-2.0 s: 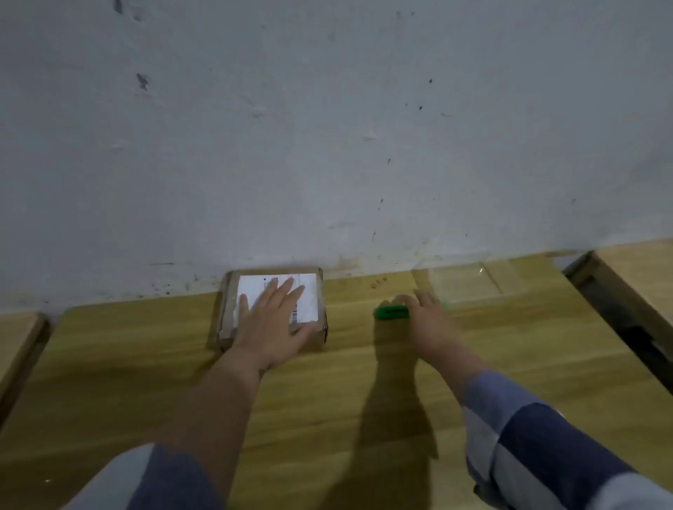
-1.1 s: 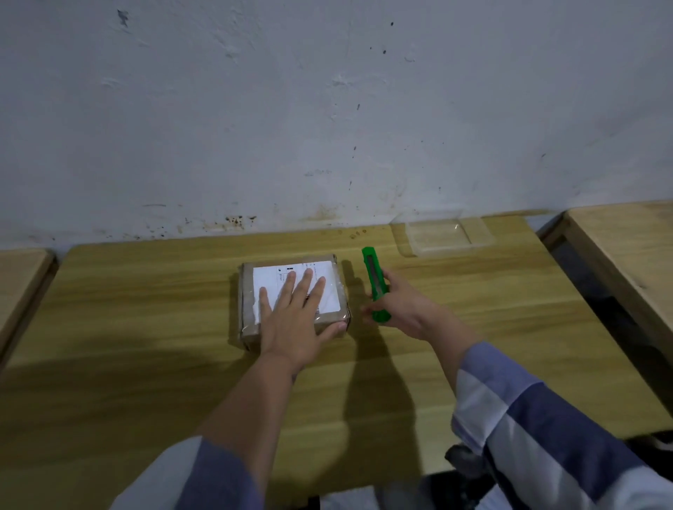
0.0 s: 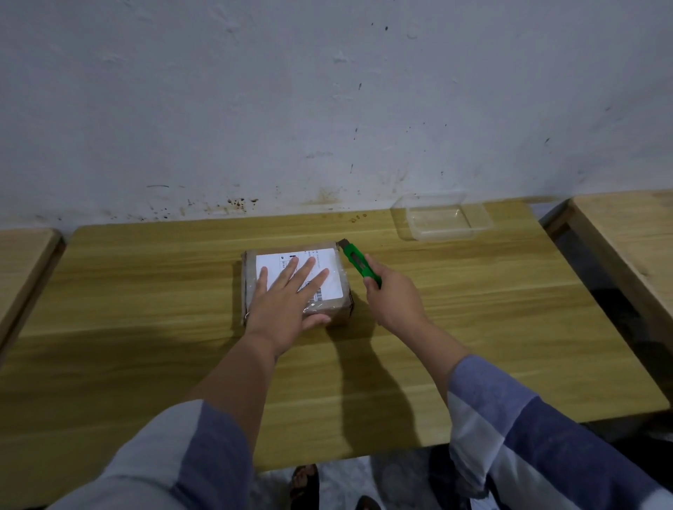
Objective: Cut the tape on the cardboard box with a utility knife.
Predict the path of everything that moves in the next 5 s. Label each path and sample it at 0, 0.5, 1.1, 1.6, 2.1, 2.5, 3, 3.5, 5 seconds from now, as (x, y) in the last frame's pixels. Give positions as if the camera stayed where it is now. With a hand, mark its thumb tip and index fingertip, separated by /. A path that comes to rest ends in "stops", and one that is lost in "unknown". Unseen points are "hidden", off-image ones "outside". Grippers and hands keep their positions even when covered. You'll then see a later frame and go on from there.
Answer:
cardboard box with white label: (296, 286) (296, 288) (298, 288) (298, 289) (298, 290) (296, 274) (306, 255) (320, 259) (319, 262)
green utility knife: (361, 265) (354, 256) (361, 283) (363, 306) (371, 283) (368, 258) (372, 234) (372, 253) (378, 299)
left hand: (331, 314)/(325, 265) (331, 313)/(326, 265) (329, 312)/(327, 266) (334, 315)/(327, 266) (337, 312)/(327, 264) (321, 285)/(316, 246) (327, 313)/(332, 250) (362, 308)/(345, 247) (355, 304)/(342, 249)
right hand: (368, 277)/(369, 251) (359, 263)/(356, 250) (372, 288)/(356, 267) (373, 322)/(359, 288) (350, 293)/(354, 274) (345, 269)/(360, 256) (363, 240)/(386, 226) (380, 258)/(378, 245) (388, 303)/(381, 286)

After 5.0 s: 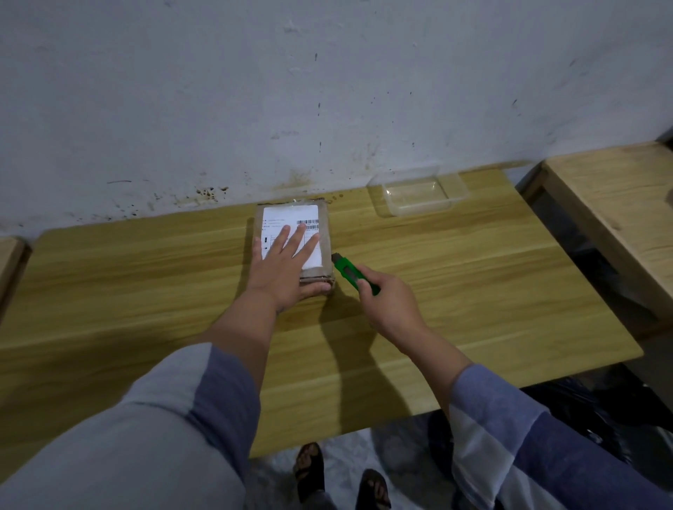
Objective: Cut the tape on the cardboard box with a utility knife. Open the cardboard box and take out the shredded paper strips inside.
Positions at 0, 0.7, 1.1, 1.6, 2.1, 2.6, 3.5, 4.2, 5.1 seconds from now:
cardboard box with white label: (293, 244) (291, 245) (288, 247) (287, 248) (289, 250) (290, 249) (288, 245) (291, 267) (362, 332)
green utility knife: (354, 276) (348, 247) (324, 266) (295, 275) (343, 266) (374, 253) (358, 215) stops
left hand: (333, 283)/(316, 229) (304, 288)/(291, 234) (293, 289)/(280, 242) (291, 291)/(280, 242) (292, 289)/(281, 242) (309, 292)/(285, 235) (313, 239)/(295, 206) (286, 271)/(224, 270) (379, 380)/(289, 319)
right hand: (364, 279)/(357, 262) (349, 253)/(349, 243) (338, 266)/(327, 259) (312, 264)/(297, 258) (370, 258)/(349, 252) (384, 259)/(379, 247) (353, 222)/(367, 209) (325, 228)/(319, 218) (394, 360)/(383, 325)

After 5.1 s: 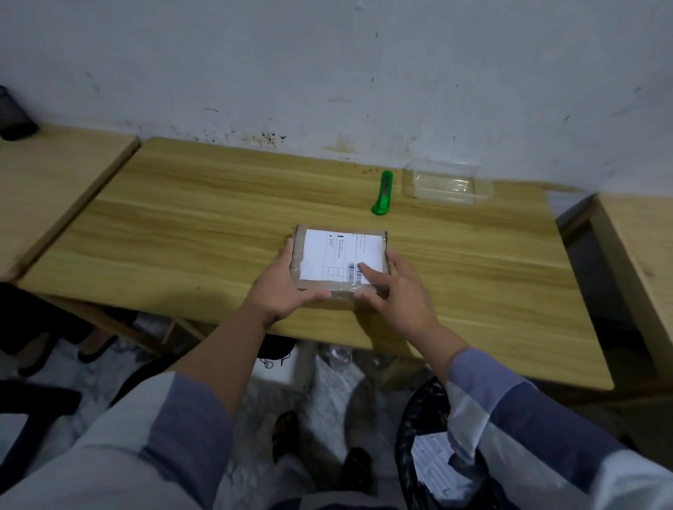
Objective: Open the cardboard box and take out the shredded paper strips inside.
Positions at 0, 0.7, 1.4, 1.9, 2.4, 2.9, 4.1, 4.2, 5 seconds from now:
cardboard box with white label: (340, 263) (342, 262) (345, 260) (346, 249) (348, 245) (346, 236) stops
bunch of shredded white paper strips: hidden hidden hidden (344, 262) (344, 262) (344, 262) (346, 269) (345, 268) (443, 219)
left hand: (335, 298)/(288, 236) (327, 298)/(296, 232) (307, 271)/(299, 248) (309, 204)/(298, 167) (316, 184)/(304, 146) (353, 236)/(350, 197) (332, 288)/(343, 247) (332, 286)/(342, 247) (424, 244)/(444, 203)
right hand: (356, 293)/(360, 266) (353, 286)/(354, 269) (363, 278)/(381, 246) (394, 197)/(406, 168) (394, 186)/(410, 151) (363, 236)/(361, 206) (349, 277)/(352, 241) (350, 277)/(353, 245) (438, 236)/(450, 198)

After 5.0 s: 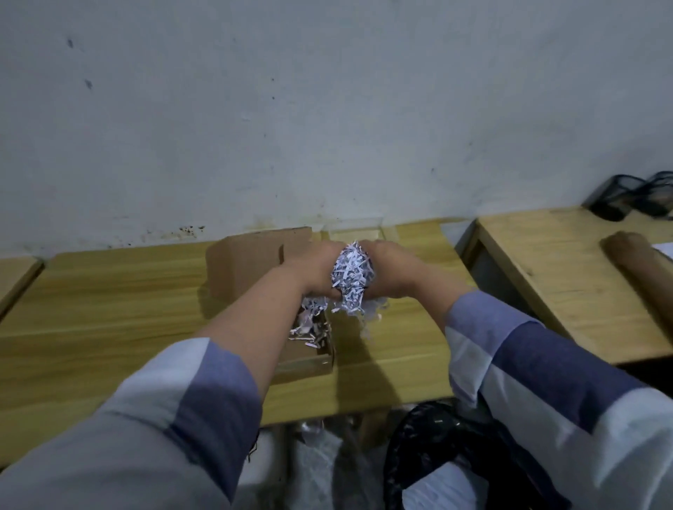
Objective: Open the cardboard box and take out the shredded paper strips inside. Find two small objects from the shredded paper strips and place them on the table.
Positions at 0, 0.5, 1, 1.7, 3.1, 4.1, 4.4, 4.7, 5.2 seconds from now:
bunch of shredded white paper strips: (352, 276) (396, 323) (387, 306) (388, 311) (400, 324) (392, 325) (392, 326) (404, 325) (404, 325)
small mint-green stapler: hidden hidden hidden hidden (404, 324) (402, 323) (403, 310) (406, 284) (403, 261)
left hand: (343, 301)/(351, 260) (396, 330)/(405, 302) (353, 308)/(372, 266) (348, 311)/(365, 299) (375, 295)/(382, 293) (382, 313)/(375, 301) (382, 314)/(374, 301) (396, 311)/(376, 288) (398, 269)/(397, 252)
right hand: (351, 292)/(353, 256) (392, 332)/(403, 299) (383, 325)/(394, 303) (424, 301)/(419, 295) (431, 301)/(427, 303) (391, 293)/(404, 306) (392, 289)/(407, 290) (394, 270)/(404, 260) (395, 256)/(402, 242)

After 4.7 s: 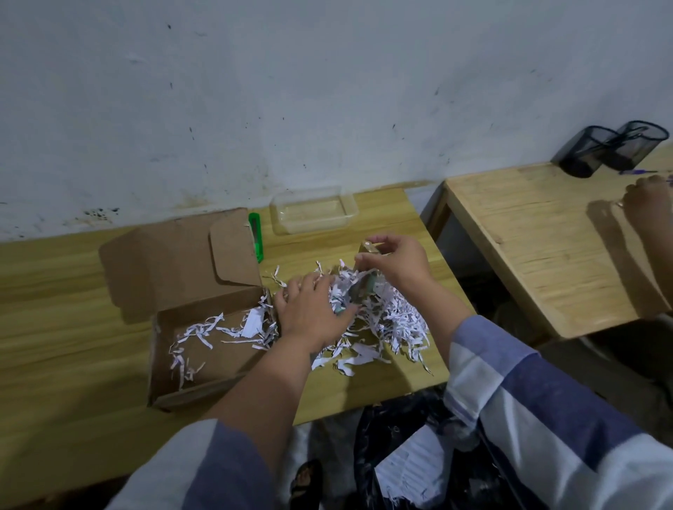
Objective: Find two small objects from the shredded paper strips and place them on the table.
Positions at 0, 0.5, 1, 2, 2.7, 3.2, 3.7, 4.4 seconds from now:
small mint-green stapler: (364, 273) (358, 247) (394, 238) (380, 239) stops
small mint-green stapler: (343, 316) (343, 316) (343, 316) (343, 316) (328, 305) (345, 289) (360, 265) (371, 244)
left hand: (355, 301)/(332, 275) (355, 255)/(353, 233) (350, 287)/(345, 272) (339, 294)/(324, 268) (331, 338)/(315, 301) (340, 337)/(320, 303) (359, 341)/(325, 289) (360, 293)/(348, 267)
right hand: (350, 256)/(363, 243) (349, 241)/(358, 221) (384, 218)/(402, 204) (350, 262)/(342, 259) (318, 301)/(335, 307) (334, 295)/(351, 287) (354, 250)/(362, 242) (362, 241)/(372, 225)

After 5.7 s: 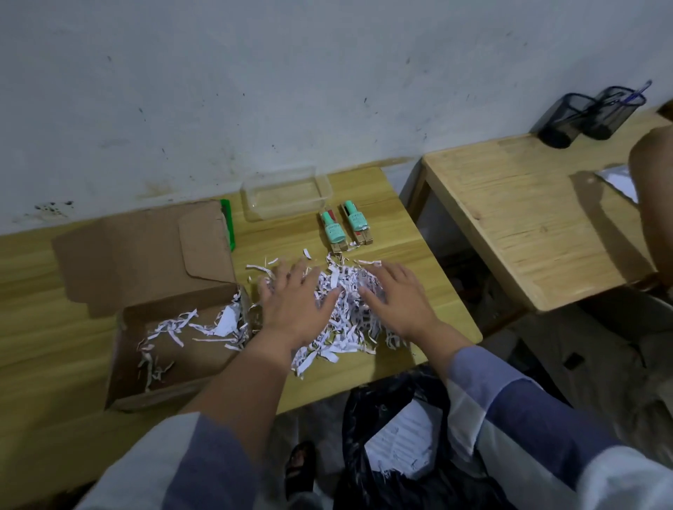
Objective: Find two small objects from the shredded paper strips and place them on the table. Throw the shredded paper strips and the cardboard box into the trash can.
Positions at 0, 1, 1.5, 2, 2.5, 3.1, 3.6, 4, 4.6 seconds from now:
bunch of shredded white paper strips: (342, 310) (332, 298) (368, 245) (503, 339) (471, 412) (418, 443) (427, 440) (421, 448) (421, 448)
left hand: (337, 285)/(319, 261) (338, 324)/(327, 278) (352, 292)/(362, 234) (488, 392)/(509, 333) (486, 453)/(472, 400) (437, 458)/(413, 424) (444, 448)/(424, 422) (477, 455)/(451, 426) (366, 373)/(349, 345)
right hand: (361, 286)/(366, 263) (345, 313)/(335, 280) (387, 271)/(373, 245) (532, 384)/(519, 342) (500, 443)/(481, 418) (426, 453)/(419, 428) (447, 436)/(426, 420) (488, 426)/(474, 430) (420, 340)/(396, 335)

